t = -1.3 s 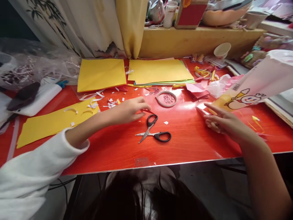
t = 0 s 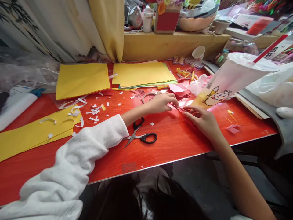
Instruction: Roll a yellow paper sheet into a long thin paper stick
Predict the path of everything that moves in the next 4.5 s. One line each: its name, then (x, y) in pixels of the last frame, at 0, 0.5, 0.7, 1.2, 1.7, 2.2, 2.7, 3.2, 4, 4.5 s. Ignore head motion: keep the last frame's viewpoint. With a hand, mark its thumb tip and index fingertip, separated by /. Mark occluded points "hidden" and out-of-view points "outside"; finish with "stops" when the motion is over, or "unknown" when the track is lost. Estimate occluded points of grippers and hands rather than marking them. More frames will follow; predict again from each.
yellow paper sheet: (83, 80) (83, 80) (83, 80) (83, 80) (83, 80) (83, 80) (83, 80) (82, 78) (51, 18) (103, 79)
narrow folded pink paper piece: (183, 111) (181, 110) (178, 111) stops
left hand: (173, 108)/(177, 109) (174, 110)/(174, 111) (174, 111)/(171, 111) (173, 111)/(171, 110) (173, 110)/(176, 106) (160, 94)/(164, 92) (143, 71)/(148, 69) (95, 93)/(93, 84) (25, 38)/(35, 34) (109, 106)/(119, 106)
right hand: (185, 113)/(183, 109) (184, 114)/(184, 110) (185, 113)/(183, 111) (175, 120)/(170, 116) (177, 119)/(173, 116) (177, 119)/(175, 117) (180, 117)/(182, 117) (182, 115)/(181, 114) (104, 141)/(101, 122) (142, 86)/(146, 84)

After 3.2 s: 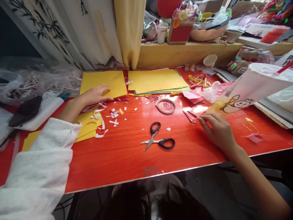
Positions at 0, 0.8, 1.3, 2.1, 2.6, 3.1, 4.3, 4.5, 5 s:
yellow paper sheet: (103, 84) (90, 37) (130, 86) (143, 50) (151, 60) (150, 73) (141, 92) (139, 95) (134, 103)
left hand: (113, 98)/(111, 90) (76, 54)/(80, 50) (134, 110)/(142, 111) (142, 122)/(143, 110) (116, 101)/(116, 103) (110, 104)/(110, 105) (106, 99)/(108, 100) (100, 92)/(103, 96) (134, 126)/(138, 126)
right hand: (199, 121)/(198, 120) (132, 144)/(125, 125) (166, 93)/(171, 91) (189, 59)/(186, 42) (187, 68)/(186, 53) (172, 81)/(171, 67) (162, 97)/(159, 85) (160, 100)/(156, 88) (144, 117)/(146, 118)

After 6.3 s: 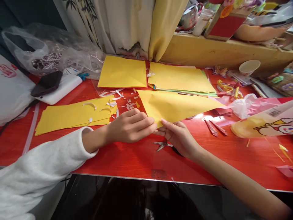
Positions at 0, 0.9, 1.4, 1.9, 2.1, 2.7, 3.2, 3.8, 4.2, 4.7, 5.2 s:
yellow paper sheet: (174, 105) (171, 104) (170, 106) (143, 105) (141, 106) (155, 41) (159, 96) stops
left hand: (152, 128)/(153, 129) (151, 124)/(155, 122) (151, 130)/(155, 127) (151, 135)/(155, 131) (151, 132)/(155, 122) (143, 112)/(153, 103) (146, 123)/(151, 121) (150, 131)/(153, 128) (152, 134)/(150, 130) (150, 133)/(152, 130) (147, 122)/(149, 123)
right hand: (163, 120)/(164, 127) (163, 119)/(159, 126) (160, 123)/(157, 135) (163, 120)/(152, 118) (157, 121)/(151, 120) (171, 110)/(165, 115) (160, 115)/(157, 134) (157, 119)/(156, 138) (155, 122)/(154, 138) (154, 125)/(156, 138) (154, 130)/(155, 133)

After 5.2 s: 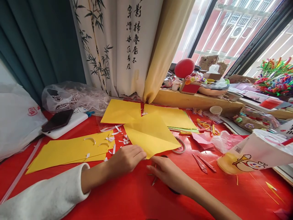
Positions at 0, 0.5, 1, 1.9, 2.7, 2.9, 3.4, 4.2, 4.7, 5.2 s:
black-handled scissors: (160, 178) (175, 184) (182, 175) stops
left hand: (142, 157)/(144, 159) (143, 159)/(143, 160) (144, 164)/(141, 164) (142, 166)/(140, 163) (143, 164)/(143, 161) (143, 162)/(142, 161) (141, 160)/(141, 158) (141, 160)/(138, 161) (139, 159)/(137, 163) (139, 159)/(137, 164)
right hand: (148, 166)/(149, 171) (158, 158)/(159, 161) (147, 167)/(145, 165) (149, 167)/(144, 162) (149, 163)/(146, 160) (149, 164)/(146, 160) (150, 162)/(147, 161) stops

